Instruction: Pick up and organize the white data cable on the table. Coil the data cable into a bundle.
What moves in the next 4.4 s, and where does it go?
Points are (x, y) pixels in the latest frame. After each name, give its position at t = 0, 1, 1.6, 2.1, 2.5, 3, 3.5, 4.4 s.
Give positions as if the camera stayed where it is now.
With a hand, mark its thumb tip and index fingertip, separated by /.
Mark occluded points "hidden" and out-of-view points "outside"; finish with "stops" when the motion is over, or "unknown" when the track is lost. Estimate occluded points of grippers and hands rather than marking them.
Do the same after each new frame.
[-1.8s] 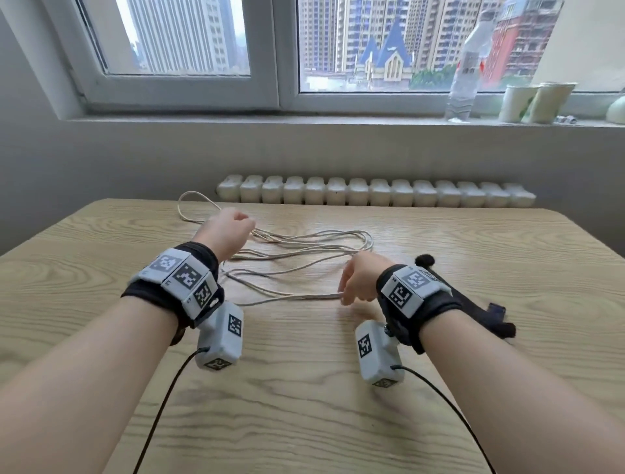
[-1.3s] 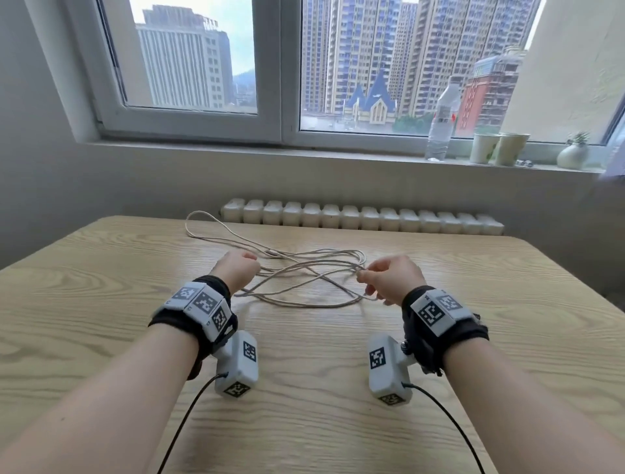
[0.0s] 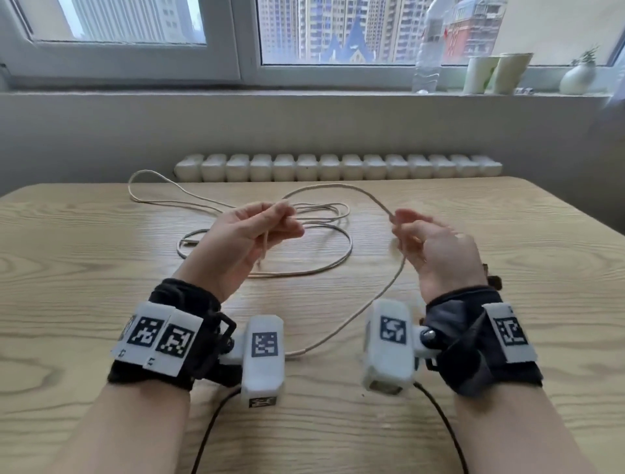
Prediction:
white data cable: (303, 217) (293, 213) (296, 224) (298, 220) (290, 221) (288, 219) (290, 230) (274, 228)
left hand: (283, 207)/(294, 212) (311, 234)/(322, 233) (327, 246)/(347, 260) (309, 213)/(321, 177) (297, 221)/(298, 182) (298, 241)/(303, 185) (292, 209)/(312, 195) (313, 249)/(322, 268)
right hand: (403, 229)/(398, 213) (401, 208)/(407, 212) (412, 196)/(419, 195) (319, 261)/(310, 252) (303, 277)/(288, 256) (302, 240)/(301, 261) (298, 270)/(296, 271) (320, 253)/(321, 233)

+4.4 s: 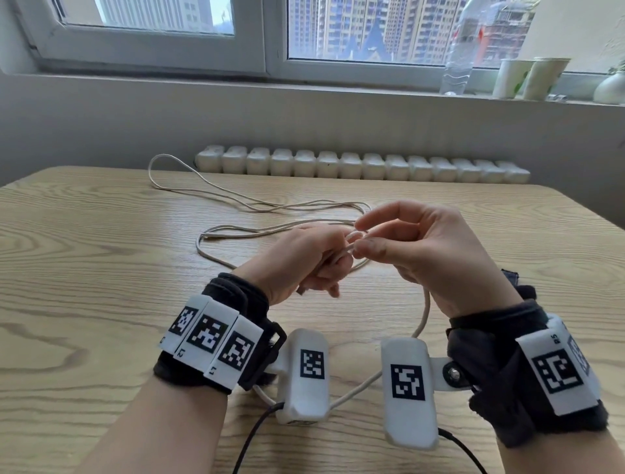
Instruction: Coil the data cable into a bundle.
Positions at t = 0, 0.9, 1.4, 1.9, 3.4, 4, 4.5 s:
white data cable: (308, 221) (310, 220) (331, 220) (307, 223) (330, 229) (328, 221) (308, 219)
left hand: (346, 245)/(355, 265) (358, 238)/(330, 257) (333, 195)/(347, 201) (319, 196)/(325, 176) (359, 212)/(355, 263) (342, 205)/(350, 226) (312, 187)/(340, 166)
right hand: (356, 249)/(357, 230) (377, 217)/(381, 215) (350, 237)/(352, 238) (318, 272)/(305, 259) (383, 215)/(386, 209) (362, 230)/(362, 224) (342, 257)/(341, 241)

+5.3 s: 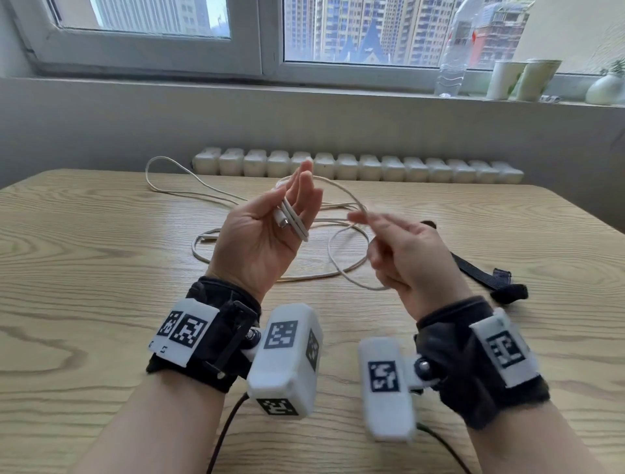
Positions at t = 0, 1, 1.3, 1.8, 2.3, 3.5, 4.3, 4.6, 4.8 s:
white data cable: (295, 220) (308, 226) (312, 234) (331, 251) (332, 248) (335, 224) (293, 226) (305, 240) (312, 247)
left hand: (287, 193)/(310, 174) (313, 198)/(331, 189) (327, 218)/(343, 205) (355, 235)/(376, 246) (351, 223)/(346, 271) (326, 193)/(352, 191) (291, 176)/(310, 175) (310, 194)/(330, 198) (321, 201)/(344, 213)
right hand: (371, 212)/(350, 216) (317, 264)/(310, 268) (340, 240)/(331, 235) (364, 215)/(361, 206) (362, 218)/(360, 214) (341, 225)/(329, 235) (307, 266)/(306, 273) (327, 252)/(333, 259) (331, 245)/(339, 246)

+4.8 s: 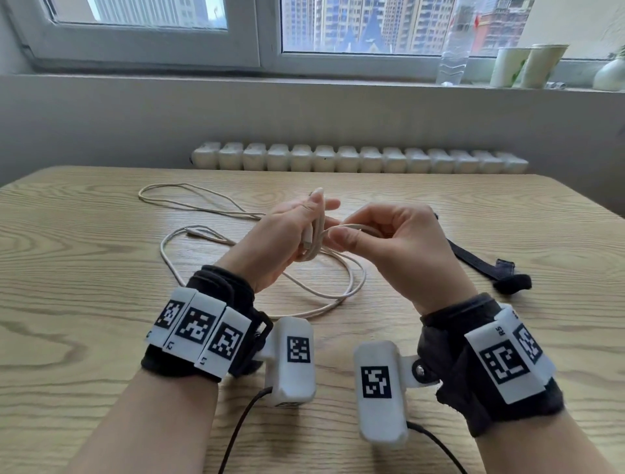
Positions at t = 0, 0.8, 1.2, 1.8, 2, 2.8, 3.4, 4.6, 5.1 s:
white data cable: (311, 239) (320, 260) (324, 241) (313, 231) (309, 232) (298, 230) (297, 238) (323, 243) (321, 229)
left hand: (319, 192)/(343, 205) (357, 223)/(372, 259) (347, 207)/(346, 254) (321, 182)/(365, 190) (315, 177)/(357, 178) (277, 166)/(303, 167) (274, 155)/(309, 179) (339, 204)/(360, 255) (312, 180)/(332, 228)
right hand: (329, 237)/(337, 238) (354, 211)/(357, 200) (365, 200)/(367, 200) (358, 205)/(363, 206) (344, 214)/(349, 217) (310, 264)/(304, 254) (332, 232)/(334, 236) (370, 195)/(375, 193) (368, 203)/(370, 205)

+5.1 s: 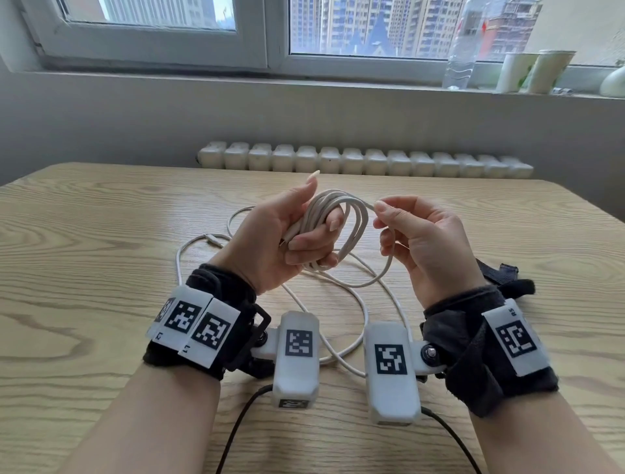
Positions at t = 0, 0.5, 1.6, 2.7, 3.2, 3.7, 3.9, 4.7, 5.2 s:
white data cable: (327, 230) (316, 227) (312, 227) (314, 251) (321, 255) (315, 254) (325, 249) (321, 254) (315, 243)
left hand: (319, 181)/(338, 229) (298, 163)/(355, 173) (291, 167)/(328, 166) (318, 172)/(341, 206) (340, 197)/(369, 234) (349, 219)/(344, 247) (345, 205)/(332, 243) (314, 174)/(308, 212) (310, 167)/(334, 187)
right hand: (374, 205)/(376, 207) (361, 210)/(342, 220) (315, 259)/(305, 259) (336, 227)/(331, 227) (382, 181)/(368, 199) (381, 184)/(382, 197) (382, 184)/(387, 195) (382, 232)/(381, 217) (370, 206)/(371, 210)

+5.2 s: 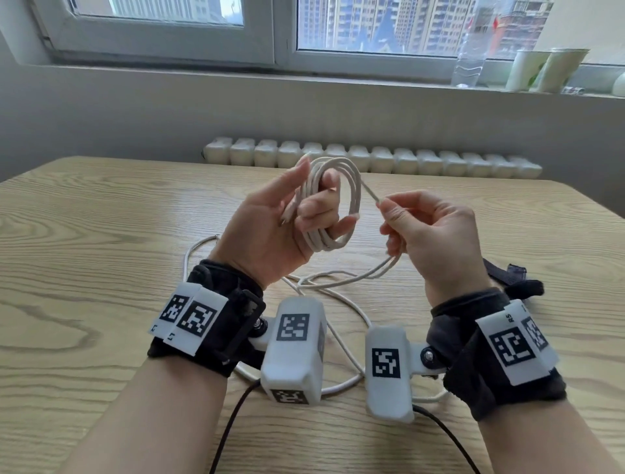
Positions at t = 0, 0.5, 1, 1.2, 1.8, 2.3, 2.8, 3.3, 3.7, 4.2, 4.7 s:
white data cable: (322, 239) (322, 211) (303, 211) (300, 211) (317, 229) (326, 221) (322, 213) (318, 215) (315, 213) (319, 227) (337, 245)
left hand: (320, 162)/(344, 182) (300, 154)/(337, 153) (276, 148)/(290, 149) (278, 149)/(288, 152) (313, 159)/(343, 181) (351, 217)/(348, 223) (338, 195)/(322, 214) (339, 209)/(322, 224) (341, 218)/(320, 228) (317, 195)/(300, 206) (336, 204)/(320, 218)
right hand: (379, 203)/(380, 207) (342, 236)/(335, 216) (330, 275)/(317, 268) (328, 273)/(319, 261) (345, 213)/(330, 218) (371, 202)/(370, 207) (355, 192)/(339, 190) (351, 217)/(344, 164) (391, 184)/(389, 179) (410, 209)/(424, 176) (372, 214)/(371, 177)

